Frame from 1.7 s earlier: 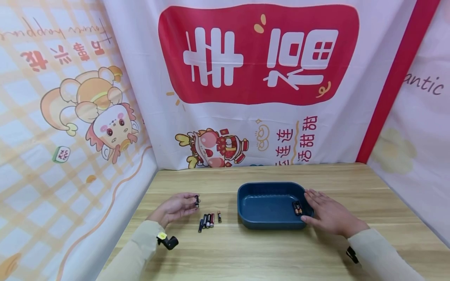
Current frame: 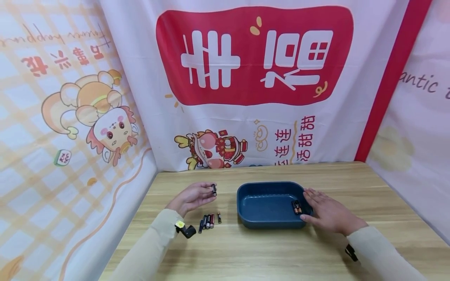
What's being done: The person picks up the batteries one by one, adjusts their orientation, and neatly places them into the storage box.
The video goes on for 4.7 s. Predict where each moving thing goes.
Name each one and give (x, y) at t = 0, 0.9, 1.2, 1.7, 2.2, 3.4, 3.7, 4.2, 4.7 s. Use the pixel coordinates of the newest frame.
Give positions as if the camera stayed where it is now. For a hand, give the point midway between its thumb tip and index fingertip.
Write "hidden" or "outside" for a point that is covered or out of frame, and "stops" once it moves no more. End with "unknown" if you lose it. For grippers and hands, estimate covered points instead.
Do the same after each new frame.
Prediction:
black battery: (214, 190) (229, 181) (234, 180) (245, 184) (255, 189) (271, 200) (276, 203) (282, 205) (286, 207)
left hand: (211, 187) (226, 177) (232, 176) (242, 180) (252, 183) (269, 195) (274, 198) (280, 202) (283, 202)

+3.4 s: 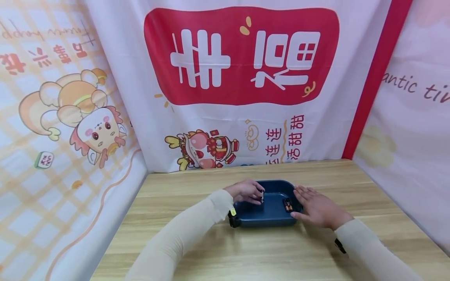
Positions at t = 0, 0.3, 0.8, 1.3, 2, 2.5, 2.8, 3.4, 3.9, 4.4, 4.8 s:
black battery: (262, 197) (267, 201) (273, 203) (276, 204) (279, 206) stops
left hand: (260, 193) (265, 196) (271, 200) (274, 199) (276, 201) (277, 200) (277, 200) (271, 200) (259, 196) (249, 193) (233, 194)

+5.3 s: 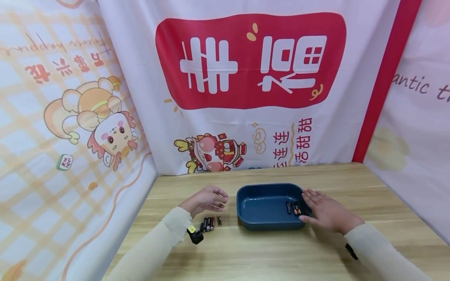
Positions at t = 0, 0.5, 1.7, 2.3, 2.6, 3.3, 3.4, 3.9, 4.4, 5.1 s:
black and blue battery: (202, 228) (202, 228) (202, 228) (202, 228) (201, 231) (195, 230) (195, 229) (196, 220) (200, 208) (204, 202)
left hand: (224, 198) (212, 202) (193, 219) (198, 222) (199, 223) (196, 224) (195, 223) (194, 212) (198, 203) (202, 196)

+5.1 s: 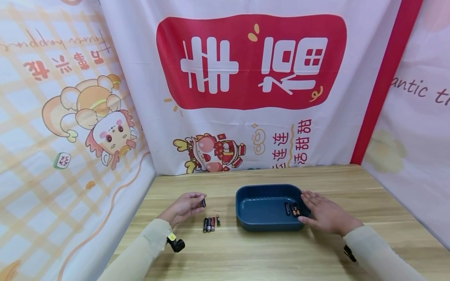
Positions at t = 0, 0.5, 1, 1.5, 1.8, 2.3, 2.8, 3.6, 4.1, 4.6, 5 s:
black and blue battery: (203, 202) (208, 197) (219, 195) (229, 193) (235, 195) (241, 192) (253, 195) (264, 203) (272, 205) (278, 206) (279, 207)
left hand: (201, 196) (206, 192) (217, 190) (226, 188) (232, 189) (240, 186) (252, 188) (263, 197) (271, 198) (277, 201) (277, 201)

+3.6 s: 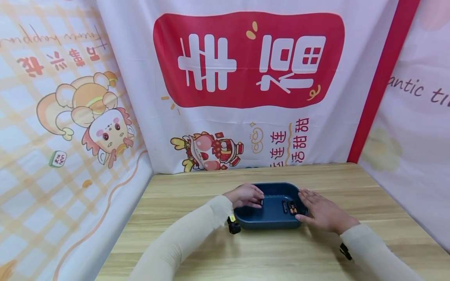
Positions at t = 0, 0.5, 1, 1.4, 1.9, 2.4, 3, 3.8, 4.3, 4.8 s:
black and blue battery: (262, 201) (269, 203) (275, 204) (277, 205) (279, 208) (282, 209) stops
left hand: (261, 196) (268, 197) (274, 199) (275, 199) (277, 205) (280, 205) (280, 203) (271, 200) (261, 195) (241, 192)

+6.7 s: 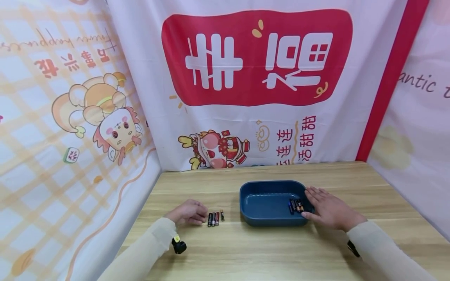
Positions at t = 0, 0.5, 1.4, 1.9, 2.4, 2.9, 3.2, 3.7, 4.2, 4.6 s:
black battery with silver end: (210, 219) (210, 219) (209, 219) (205, 218) (202, 217) (202, 212) (206, 206) (211, 200) (218, 193) (223, 187)
left hand: (204, 211) (205, 213) (206, 215) (203, 215) (202, 214) (201, 208) (204, 202) (209, 196) (215, 188) (220, 183)

